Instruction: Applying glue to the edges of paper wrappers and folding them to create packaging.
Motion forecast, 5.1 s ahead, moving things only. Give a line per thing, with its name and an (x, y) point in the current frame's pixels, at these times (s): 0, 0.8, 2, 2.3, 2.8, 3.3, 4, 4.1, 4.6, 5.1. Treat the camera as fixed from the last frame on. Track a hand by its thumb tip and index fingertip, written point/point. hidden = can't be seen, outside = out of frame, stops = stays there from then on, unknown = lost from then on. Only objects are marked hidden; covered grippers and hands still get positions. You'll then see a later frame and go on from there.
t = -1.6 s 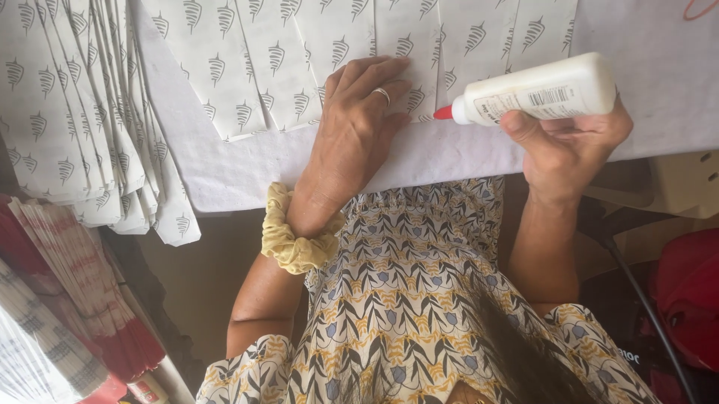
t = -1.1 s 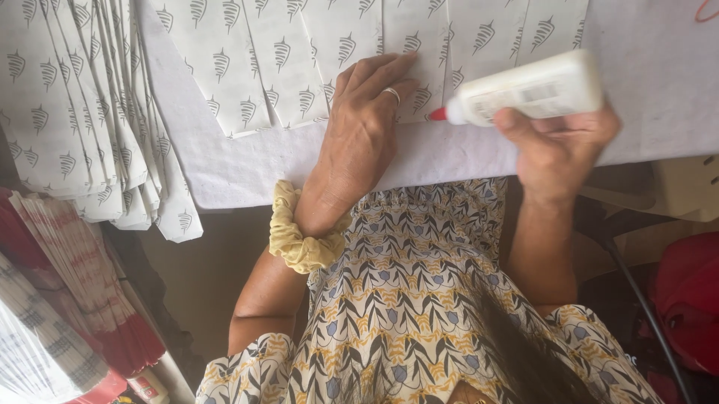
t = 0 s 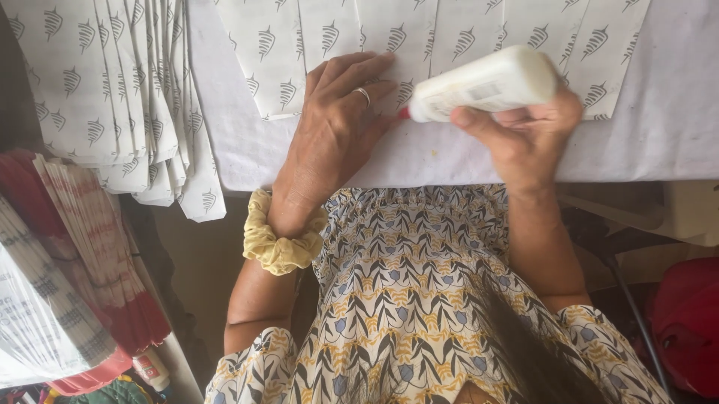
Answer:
white glue bottle with red nozzle: (483, 85) (530, 83) (433, 71) (390, 79) (395, 65) (283, 74) (279, 77) (294, 81) outside outside
left hand: (400, 113)/(394, 88) (369, 91)/(392, 83) (338, 100)/(328, 91) (318, 87)/(326, 86) (260, 90)/(258, 85) (273, 127)/(258, 88) (238, 100)/(255, 92) (232, 101)/(253, 89) (313, 71)/(323, 71) (582, 117)/(589, 104)
right hand: (459, 110)/(488, 75) (503, 104)/(536, 75) (413, 98)/(447, 68) (374, 107)/(400, 68) (375, 94)/(400, 59) (275, 108)/(290, 58) (272, 111)/(287, 62) (285, 111)/(301, 66) outside (619, 110)/(632, 105)

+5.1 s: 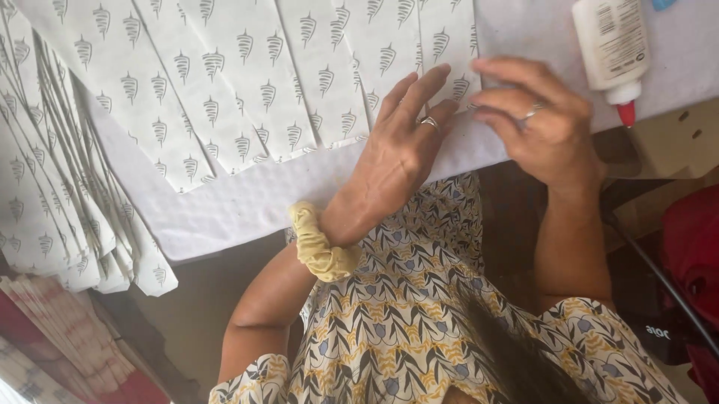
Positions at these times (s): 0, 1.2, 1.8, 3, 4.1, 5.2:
left hand: (445, 117)/(446, 104) (437, 105)/(436, 113) (438, 102)/(431, 93) (429, 121)/(446, 101) (381, 127)/(377, 83) (382, 116)/(376, 127)
right hand: (475, 101)/(480, 95) (474, 90)/(477, 93) (452, 84)/(486, 69) (511, 83)/(480, 67) (424, 112)/(421, 116) (414, 102)/(423, 108)

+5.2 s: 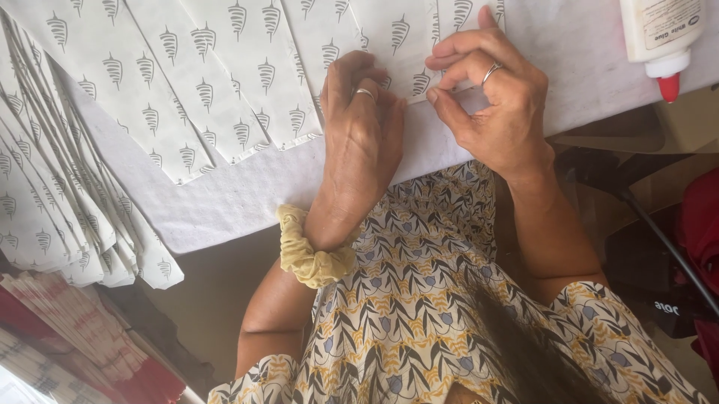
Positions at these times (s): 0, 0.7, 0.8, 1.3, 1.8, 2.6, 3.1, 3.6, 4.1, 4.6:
left hand: (392, 95)/(385, 107) (397, 94)/(384, 80) (380, 101)/(379, 83) (351, 127)/(357, 91) (337, 131)/(331, 123) (327, 114)/(328, 126) (321, 119)/(309, 113) (341, 113)/(313, 96) (321, 128)/(317, 106) (271, 152)/(252, 143)
right hand: (428, 78)/(439, 85) (428, 71)/(433, 71) (429, 73)/(432, 71) (436, 84)/(408, 71) (368, 116)/(365, 105) (368, 102)/(374, 110) (341, 108)/(372, 96) (363, 93)/(375, 100) (379, 94)/(372, 103) (299, 143)/(290, 131)

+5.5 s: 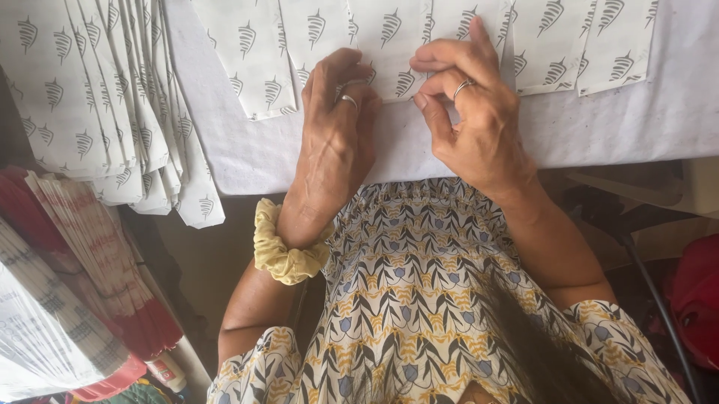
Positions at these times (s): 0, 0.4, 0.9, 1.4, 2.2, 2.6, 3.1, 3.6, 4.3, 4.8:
left hand: (369, 91)/(370, 102) (359, 99)/(361, 85) (392, 90)/(370, 73) (369, 101)/(372, 79) (312, 113)/(306, 103) (301, 100)/(309, 102) (303, 95)/(293, 96) (325, 80)/(289, 74) (290, 109)/(284, 89) (243, 116)/(236, 116)
right hand: (419, 86)/(422, 100) (404, 85)/(422, 70) (413, 79)/(415, 66) (418, 81)/(416, 67) (352, 93)/(350, 92) (353, 81)/(354, 99) (339, 84)/(354, 83) (339, 81)/(347, 78) (362, 83)/(339, 77) (283, 113)/(280, 109)

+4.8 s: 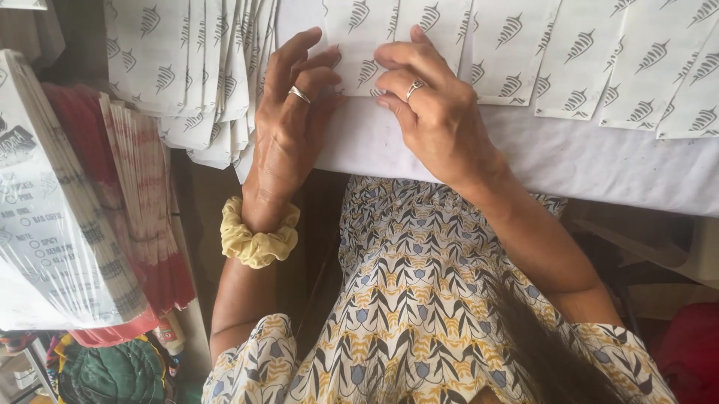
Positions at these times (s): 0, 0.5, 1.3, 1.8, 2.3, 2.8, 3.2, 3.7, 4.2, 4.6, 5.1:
bunch of white printed paper wrappers: (522, 39) (522, 39) (522, 39) (522, 39) (522, 39) (522, 39) (522, 39) (522, 39) outside outside outside
left hand: (334, 87)/(332, 84) (332, 73)/(332, 84) (324, 72)/(320, 56) (341, 62)/(327, 50) (422, 176)/(419, 149) (402, 162)/(407, 168) (360, 148)/(371, 158) (326, 144)/(339, 145) (427, 42)/outside (478, 3)/outside (566, 12)/outside
right hand: (374, 92)/(378, 87) (385, 73)/(385, 90) (380, 81)/(384, 62) (354, 80)/(376, 62) (415, 168)/(430, 145) (533, 172)/(518, 171) (615, 188)/(620, 186) outside (601, 81)/outside (581, 52)/outside (529, 27)/outside

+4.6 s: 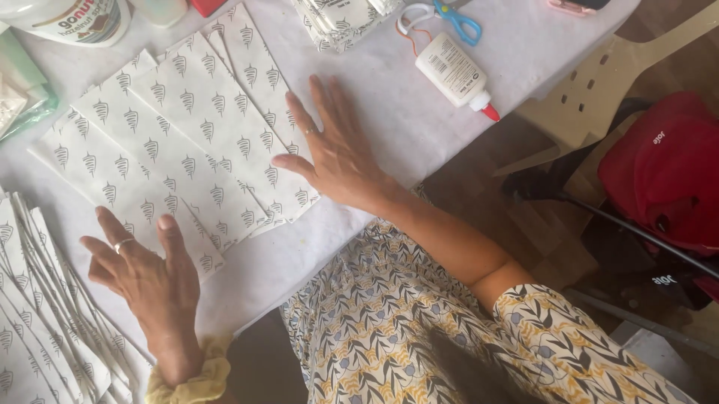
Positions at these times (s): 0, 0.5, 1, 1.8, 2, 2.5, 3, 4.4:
bunch of white printed paper wrappers: (180, 140) (184, 125) (178, 131) (154, 201) (171, 200) (223, 194) (232, 182) (205, 248)
left hand: (168, 216)/(105, 210) (215, 180)/(166, 181) (206, 161)/(160, 163) (175, 208)/(150, 178) (176, 207)/(146, 180) (147, 246)/(79, 237) (197, 210)/(140, 202) (380, 225)/(343, 208)
right hand: (272, 167)/(287, 100) (241, 176)/(243, 111) (215, 171)/(201, 91) (276, 171)/(246, 133) (298, 182)/(296, 99) (310, 143)/(307, 130) (336, 141)/(324, 98) (349, 227)/(360, 202)

